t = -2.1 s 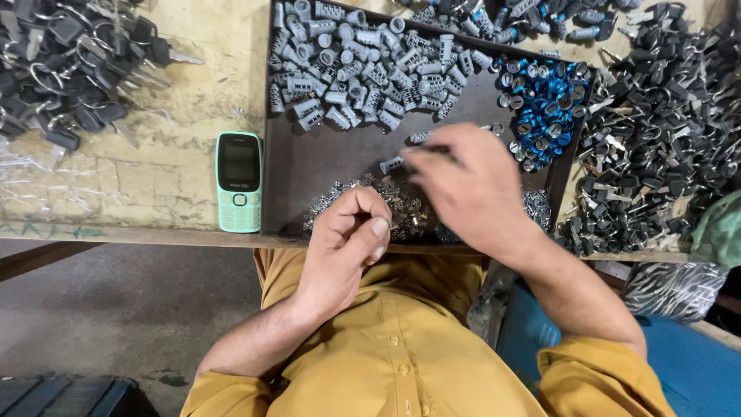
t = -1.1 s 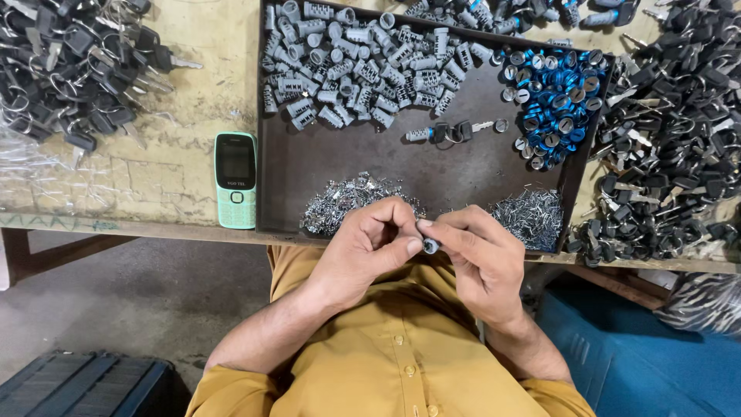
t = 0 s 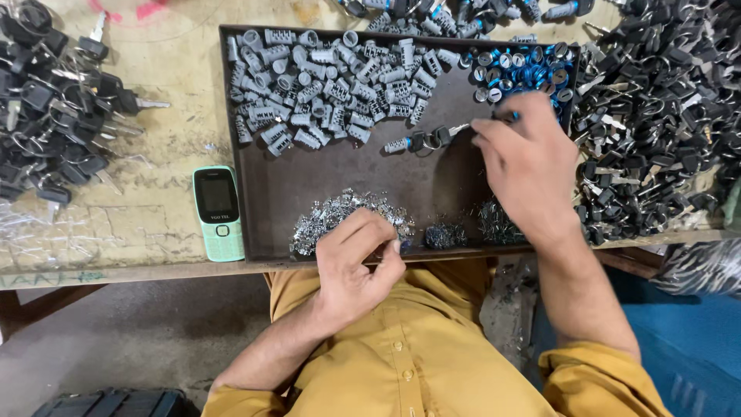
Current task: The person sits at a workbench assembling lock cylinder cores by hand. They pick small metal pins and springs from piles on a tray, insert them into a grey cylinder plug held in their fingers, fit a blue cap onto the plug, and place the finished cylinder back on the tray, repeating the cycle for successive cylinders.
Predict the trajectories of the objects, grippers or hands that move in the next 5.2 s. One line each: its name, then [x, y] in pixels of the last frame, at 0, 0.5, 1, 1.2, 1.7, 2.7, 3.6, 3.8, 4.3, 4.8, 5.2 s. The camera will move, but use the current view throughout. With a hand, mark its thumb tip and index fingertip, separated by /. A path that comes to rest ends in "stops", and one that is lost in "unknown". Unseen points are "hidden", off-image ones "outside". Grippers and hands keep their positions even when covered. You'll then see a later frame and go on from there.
grey cylinder plug: [396, 244] [413, 245] [403, 249] [394, 246] [382, 226] [413, 263] [420, 268] [411, 257] [418, 208] [429, 139] hidden
blue cylinder cap: [446, 193] [424, 241] [409, 247] [404, 240] [390, 224] [417, 254] [427, 268] [419, 259] [423, 276] [456, 135] hidden
black key pair with lock cylinder: [428, 140] [428, 140] [428, 140] [428, 140] [442, 165] [434, 240] [451, 262] [446, 264] [430, 275] [456, 129] hidden
left hand: [390, 243]/[391, 239] [416, 257]/[411, 247] [410, 258]/[399, 206] [422, 254]/[428, 238] [385, 227]/[394, 214] [421, 274]/[422, 249] [420, 267]/[430, 264] [415, 263]/[422, 258] [416, 284]/[423, 267] [342, 239]/[345, 229] [335, 234]/[337, 223]
right hand: [478, 138]/[477, 125] [433, 250]/[428, 225] [417, 297]/[421, 247] [419, 254]/[420, 235] [448, 170]/[448, 151] [437, 258]/[434, 219] [407, 287]/[431, 255] [418, 285]/[438, 244] [422, 287]/[407, 228] [517, 211]/[504, 151] [383, 202]/[376, 192]

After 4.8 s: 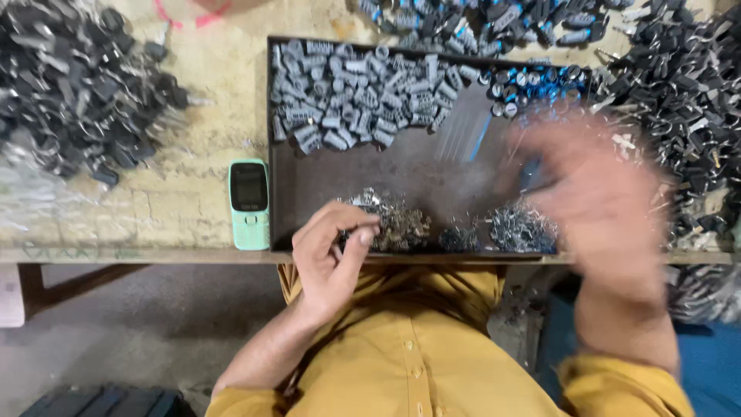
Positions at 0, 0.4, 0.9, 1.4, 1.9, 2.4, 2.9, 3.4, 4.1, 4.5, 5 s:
left hand: [367, 227]/[370, 219] [358, 225]/[361, 216] [421, 270]/[420, 262] [415, 247]/[405, 247] [430, 248]/[425, 246] [447, 245]/[442, 245] [447, 247]/[439, 246] [445, 235]/[441, 238] [465, 255]/[457, 257] [458, 244]/[456, 248] [452, 242]/[451, 243]
right hand: [531, 204]/[521, 149] [404, 200]/[398, 190] [430, 266]/[436, 260] [474, 208]/[483, 193] [465, 212]/[472, 209] [465, 248]/[463, 244] [459, 248]/[462, 240] [535, 236]/[538, 226] [541, 242]/[541, 238] [468, 250]/[482, 246] [455, 246]/[471, 243]

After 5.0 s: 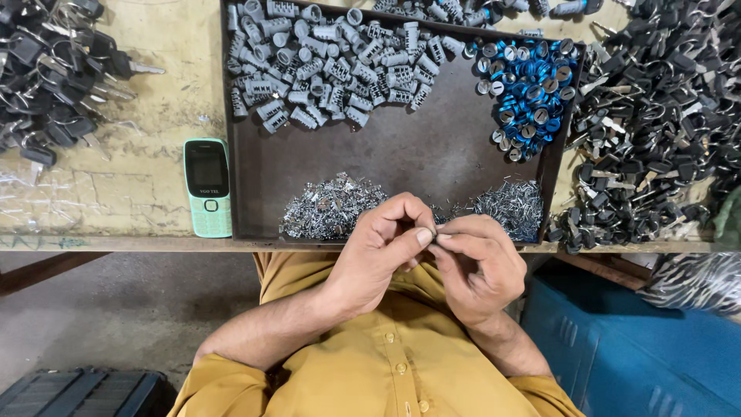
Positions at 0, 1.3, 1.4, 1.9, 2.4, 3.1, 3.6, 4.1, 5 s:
grey cylinder plug: hidden [337, 108] [351, 123] [393, 214] [412, 243] [414, 231] [391, 227] [408, 223] [424, 223]
blue cylinder cap: hidden hidden hidden hidden hidden hidden [483, 84] [418, 222] [432, 223]
grey cylinder plug: hidden [277, 200] [280, 217] stops
left hand: [427, 233]/[426, 234] [338, 215]/[335, 221] [340, 214]/[335, 221] [376, 234]/[372, 237] [398, 242]/[386, 244] [406, 238]/[404, 231] [389, 229]/[386, 221] [414, 238]/[408, 228] [429, 236]/[430, 226]
right hand: [431, 238]/[447, 235] [354, 115]/[347, 97] [369, 139]/[368, 123] [396, 233]/[404, 215] [411, 236]/[412, 225] [423, 232]/[427, 217] [484, 101]/[487, 83] [428, 228]/[418, 204] [418, 244]/[435, 217]

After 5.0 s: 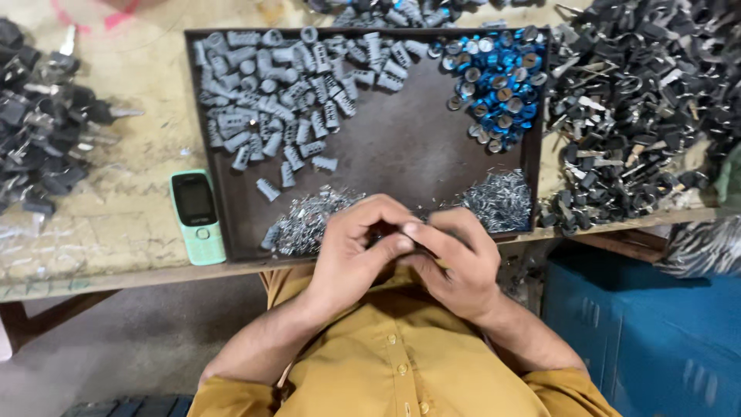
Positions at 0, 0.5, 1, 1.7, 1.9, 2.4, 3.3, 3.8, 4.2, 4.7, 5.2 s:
grey cylinder plug: [402, 228] [411, 227] [408, 231] [435, 182] [445, 163] [480, 100] hidden hidden hidden hidden hidden
blue cylinder cap: [411, 227] [418, 226] [415, 229] [405, 238] [420, 211] [476, 107] hidden hidden hidden hidden hidden
black key pair on ring: hidden [596, 145] [476, 224] [416, 247] [415, 243] [466, 92] hidden hidden hidden hidden hidden
grey cylinder plug: [267, 189] [267, 189] [267, 189] [267, 189] [267, 189] [267, 189] [273, 180] [260, 174] stops
left hand: [409, 240]/[409, 230] [423, 231]/[417, 216] [412, 234]/[417, 221] [381, 269]/[397, 235] [377, 269]/[396, 234] [313, 248]/[288, 227] [260, 206]/[243, 188] [258, 203]/[247, 191] [317, 246]/[309, 237] [348, 250]/[340, 238] [350, 253]/[342, 252]
right hand: [402, 248]/[412, 221] [574, 140]/[600, 132] [483, 222]/[496, 201] [414, 259]/[429, 234] [408, 255]/[419, 231] [528, 172]/[549, 112] [333, 221]/[328, 200] [343, 231]/[333, 219] [356, 234]/[345, 221] [365, 243]/[360, 236] [360, 257]/[362, 246]

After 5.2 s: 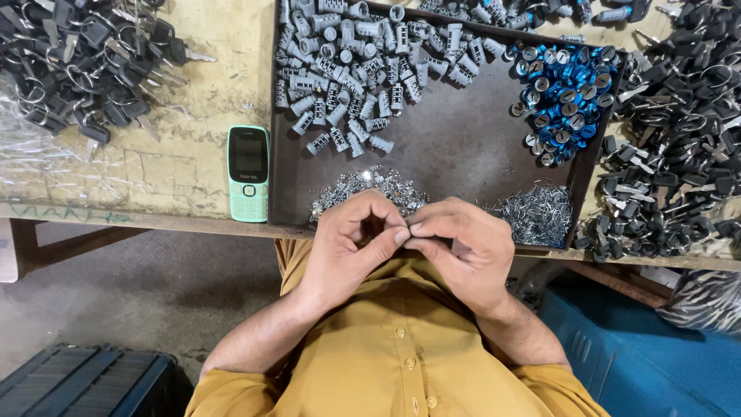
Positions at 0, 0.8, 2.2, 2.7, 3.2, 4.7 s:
left hand: [405, 233]/[396, 230] [401, 227]/[397, 226] [375, 212]/[382, 198] [437, 271]/[439, 265] [444, 262]/[441, 252] [440, 232]/[431, 231]
right hand: [412, 239]/[419, 227] [411, 237]/[417, 224] [448, 211]/[449, 201] [453, 280]/[453, 270] [451, 256]/[467, 250] [485, 207]/[490, 199]

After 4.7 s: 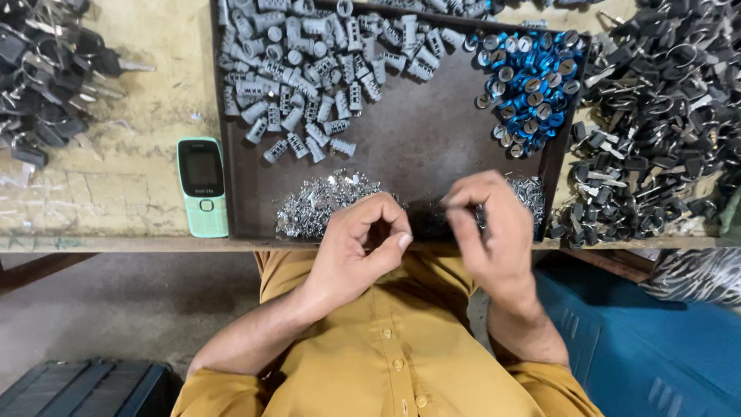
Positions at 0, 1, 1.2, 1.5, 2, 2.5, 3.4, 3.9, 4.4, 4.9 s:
left hand: [405, 239]/[395, 238] [415, 242]/[407, 243] [413, 237]/[404, 241] [411, 235]/[405, 239] [410, 229]/[408, 229] [417, 236]/[413, 236] [423, 240]/[422, 245] [419, 245]/[415, 246] [415, 246]/[411, 247] [341, 228]/[337, 231]
right hand: [449, 210]/[454, 201] [423, 235]/[435, 231] [427, 237]/[433, 229] [425, 233]/[433, 223] [515, 219]/[518, 198] [538, 210]/[550, 209] [436, 244]/[449, 242] [419, 246]/[437, 246] [424, 248]/[440, 240] [364, 175]/[366, 156]

